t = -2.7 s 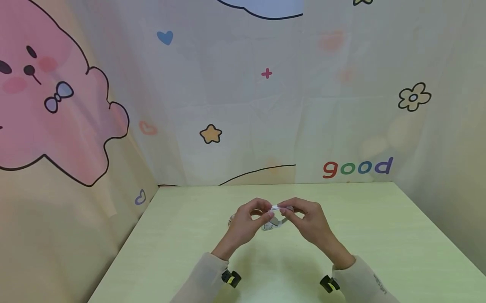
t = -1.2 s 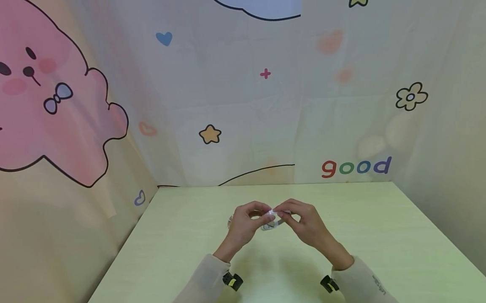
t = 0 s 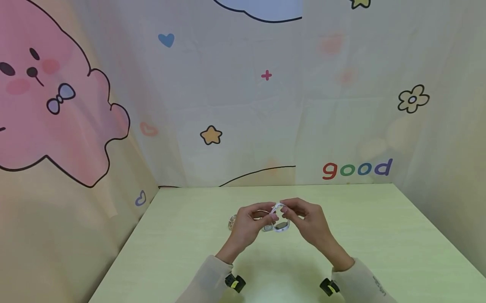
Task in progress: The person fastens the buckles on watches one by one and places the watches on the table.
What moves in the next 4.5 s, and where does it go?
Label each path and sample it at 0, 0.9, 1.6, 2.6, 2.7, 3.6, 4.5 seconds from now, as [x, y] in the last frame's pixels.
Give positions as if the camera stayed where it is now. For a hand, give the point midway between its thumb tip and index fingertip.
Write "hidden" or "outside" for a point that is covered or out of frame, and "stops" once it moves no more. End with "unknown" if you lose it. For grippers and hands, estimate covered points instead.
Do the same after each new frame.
white strap watch: [280, 217] [280, 225] [288, 214] [300, 208] [302, 209] [305, 219] [304, 222]
left hand: [277, 207] [275, 213] [283, 206] [294, 199] [296, 200] [298, 209] [296, 208]
right hand: [281, 204] [282, 214] [292, 202] [303, 197] [304, 198] [307, 208] [310, 208]

